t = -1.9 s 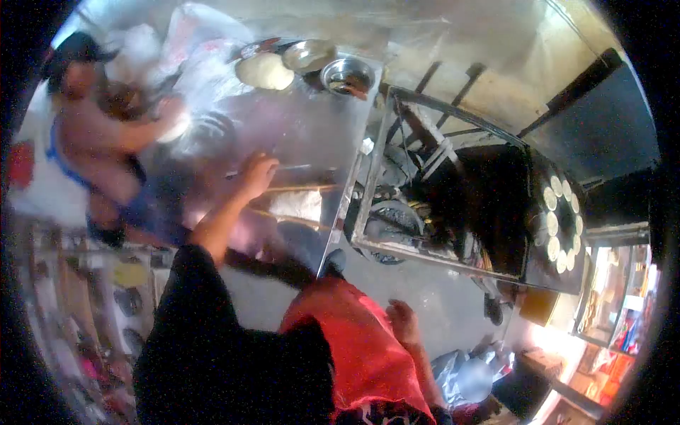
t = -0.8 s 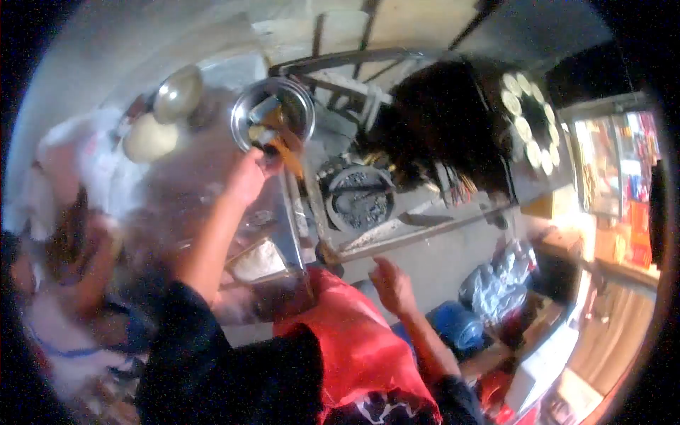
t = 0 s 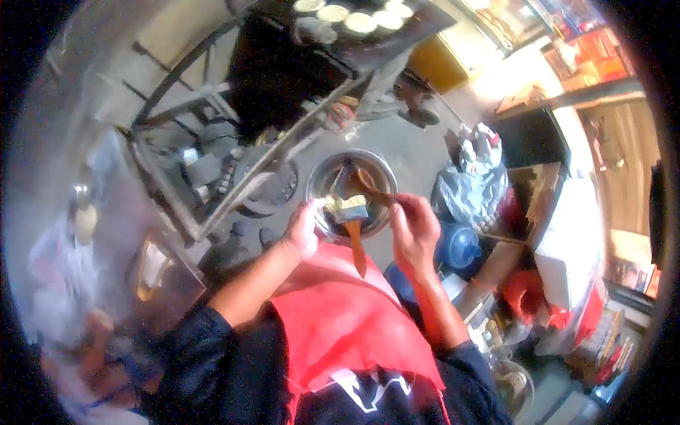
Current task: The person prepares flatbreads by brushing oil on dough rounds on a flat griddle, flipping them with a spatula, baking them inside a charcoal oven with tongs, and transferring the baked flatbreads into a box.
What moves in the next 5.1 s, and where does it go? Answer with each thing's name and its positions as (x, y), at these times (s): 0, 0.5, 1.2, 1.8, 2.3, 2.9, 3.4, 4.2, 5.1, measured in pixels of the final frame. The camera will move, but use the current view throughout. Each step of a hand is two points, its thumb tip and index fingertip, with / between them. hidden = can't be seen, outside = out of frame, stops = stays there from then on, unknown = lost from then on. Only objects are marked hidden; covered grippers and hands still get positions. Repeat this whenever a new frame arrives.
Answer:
steel oil bowl: (351, 192) (407, 174) (402, 89) (403, 49) (385, 45) (347, 30) (341, 32) (321, 43) (291, 45)
pastry brush with orange handle and pale bristles: (353, 225) (425, 199) (438, 86) (420, 46) (412, 33) (413, 10) outside (369, 12) outside
pastry brush with brown wooden handle: (363, 185) (392, 182) (387, 81) (401, 43) (388, 39) (356, 22) (348, 23) (325, 37) (289, 39)
left hand: (322, 200)/(334, 195) (373, 158)/(397, 167) (391, 93)/(387, 87) (404, 50)/(393, 45) (390, 47)/(384, 46) (358, 29)/(350, 31) (348, 32)/(347, 36) (328, 46)/(322, 51) (288, 50)/(293, 55)
right hand: (394, 208)/(397, 199) (425, 247)/(431, 216) (452, 78)/(451, 78) (432, 43)/(429, 37) (427, 18)/(420, 23) (426, 1)/(421, 4) outside outside/(378, 0) outside

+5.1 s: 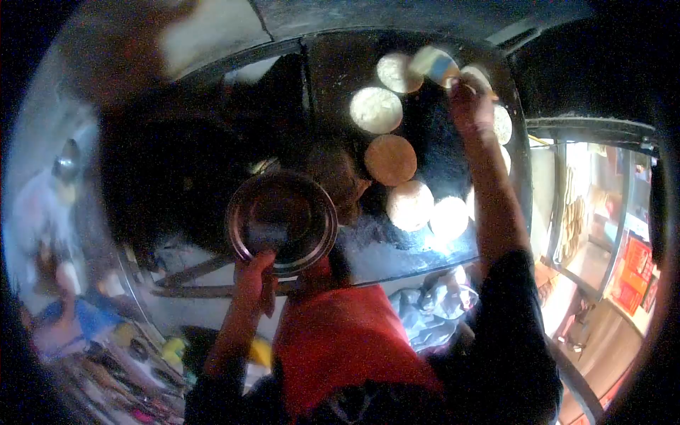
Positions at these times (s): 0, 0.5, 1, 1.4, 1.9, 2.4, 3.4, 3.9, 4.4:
steel oil bowl: (282, 222) (279, 223) (334, 244) (363, 248) (323, 227) (283, 224) (340, 264) (275, 349) (185, 347)
pastry brush with orange handle and pale bristles: (447, 72) (506, 101) (516, 173) (525, 164) (501, 105) (422, 76) (453, 248) (388, 323) (198, 348)
pastry brush with brown wooden handle: (267, 249) (265, 250) (316, 270) (344, 271) (306, 251) (268, 249) (318, 285) (264, 365) (184, 359)
left hand: (263, 252)/(269, 257) (266, 259)/(262, 253) (312, 275)/(304, 267) (336, 280)/(336, 273) (302, 259)/(301, 251) (272, 259)/(268, 248) (311, 285)/(311, 267) (265, 357)/(268, 342) (198, 361)/(193, 346)
right hand: (457, 77)/(454, 74) (512, 118)/(514, 113) (536, 186)/(530, 182) (541, 179)/(534, 174) (522, 122)/(516, 118) (454, 92)/(443, 82) (470, 266)/(467, 258) (421, 351)/(410, 345) (244, 396)/(229, 387)

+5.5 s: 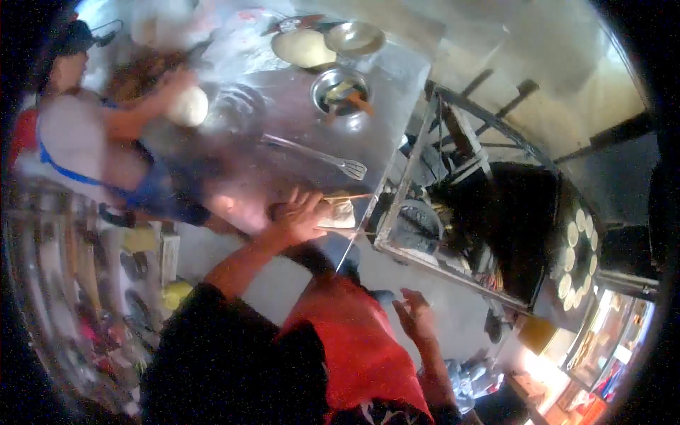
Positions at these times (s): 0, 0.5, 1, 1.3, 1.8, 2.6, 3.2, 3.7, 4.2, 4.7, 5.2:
long slotted metal spatula: (316, 155) (316, 155) (318, 157) (321, 161) (409, 246) (461, 317) (525, 364) (566, 319) (588, 266) (591, 249) (576, 270)
left hand: (322, 232)/(329, 206) (328, 223)/(333, 201) (308, 154)/(314, 144) (309, 164)/(316, 151) (416, 263)/(423, 268) (419, 287)/(409, 287) (501, 354)/(502, 350) (575, 266)/(572, 265) (588, 209)/(584, 206) (597, 207)/(585, 200) (574, 225)/(571, 217)
right hand: (397, 305)/(404, 293) (368, 282)/(375, 262) (384, 302)/(393, 289) (388, 298)/(396, 284) (393, 315)/(389, 311) (451, 356)/(443, 353) (505, 389)/(505, 383) (554, 346)/(553, 342) (587, 288)/(585, 291) (589, 280)/(588, 275) (579, 302)/(579, 295)

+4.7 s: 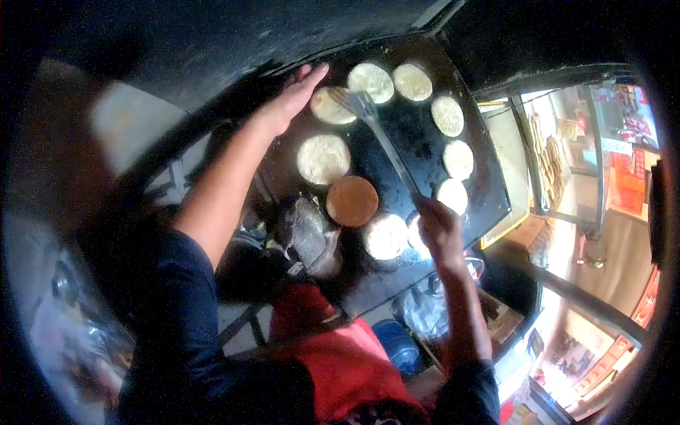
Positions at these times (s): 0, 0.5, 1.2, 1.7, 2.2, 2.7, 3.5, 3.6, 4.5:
long slotted metal spatula: (387, 146) (391, 198) (430, 239) (419, 265) (402, 297) (408, 314) (444, 292) (448, 297) (496, 267)
round flatbread: (352, 201) (352, 201) (352, 201) (352, 214) (355, 215) (354, 214) (347, 198) stops
round flatbread: (421, 232) (421, 232) (421, 232) (421, 232) (421, 232) (421, 232) (429, 230) (434, 238) (418, 237)
left hand: (321, 68)/(309, 70) (296, 164)/(291, 147) (317, 196)/(318, 181) (341, 187)/(327, 168) (390, 243)/(391, 220) (346, 230)/(356, 190) (431, 229)/(431, 207) (460, 243)/(446, 221) (452, 218)/(445, 203)
right hand: (423, 215)/(417, 203) (438, 246)/(433, 230) (468, 275)/(461, 274) (450, 312)/(443, 307) (408, 339)/(401, 338) (410, 355)/(405, 348) (447, 334)/(438, 336) (449, 341)/(442, 341) (505, 299)/(499, 295)

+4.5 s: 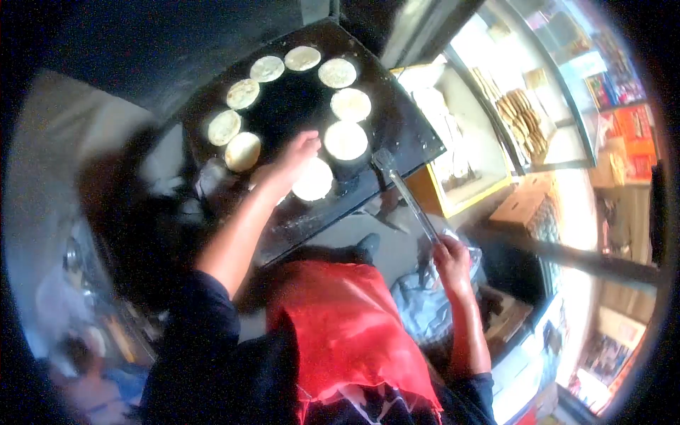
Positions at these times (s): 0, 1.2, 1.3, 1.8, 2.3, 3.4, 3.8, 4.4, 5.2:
long slotted metal spatula: (410, 200) (397, 139) (393, 134) (396, 109) (367, 87) (312, 89) (305, 77) (386, 117) (401, 173)
round flatbread: (337, 72) (337, 72) (337, 72) (337, 72) (352, 69) (348, 75) (348, 75) (345, 75) (340, 74)
round flatbread: (302, 58) (302, 58) (302, 58) (302, 58) (302, 58) (302, 58) (302, 58) (322, 59) (309, 59)
left hand: (316, 141)/(318, 134) (342, 89)/(333, 88) (348, 83)/(336, 83) (321, 58)/(318, 64) (336, 45)/(344, 60) (262, 48)/(258, 54) (264, 40)/(262, 50) (314, 60)/(322, 49) (293, 214)/(290, 190)
right hand: (437, 242)/(432, 241) (431, 172)/(426, 175) (425, 170)/(419, 171) (426, 143)/(422, 143) (400, 113)/(395, 121) (339, 114)/(335, 117) (338, 113)/(335, 108) (405, 159)/(405, 157) (426, 232)/(424, 219)

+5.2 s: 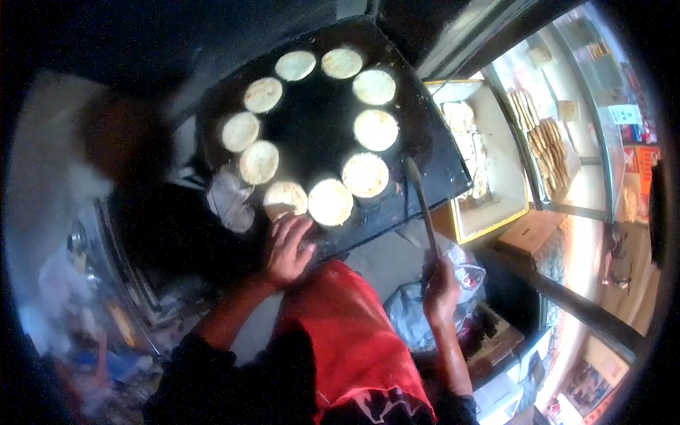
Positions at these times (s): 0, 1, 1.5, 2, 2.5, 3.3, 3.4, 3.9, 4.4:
long slotted metal spatula: (425, 210) (321, 301) (307, 296) (294, 263) (329, 258) (319, 280) (308, 278) (333, 260) (324, 291)
round flatbread: (240, 131) (240, 131) (242, 133) (229, 128) (224, 132) (245, 119) stops
left hand: (310, 245)/(309, 221) (230, 207)/(235, 192) (241, 133)/(250, 107) (244, 160)/(248, 128) (260, 200)/(264, 162) (242, 144)/(247, 117) (241, 149)/(244, 117) (259, 194)/(269, 151) (292, 287)/(285, 288)
right hand: (439, 275)/(439, 261) (347, 346)/(343, 331) (316, 344)/(319, 332) (300, 322)/(306, 310) (326, 318)/(335, 306) (310, 326)/(318, 318) (305, 329)/(312, 322) (326, 314)/(332, 305) (326, 338)/(328, 335)

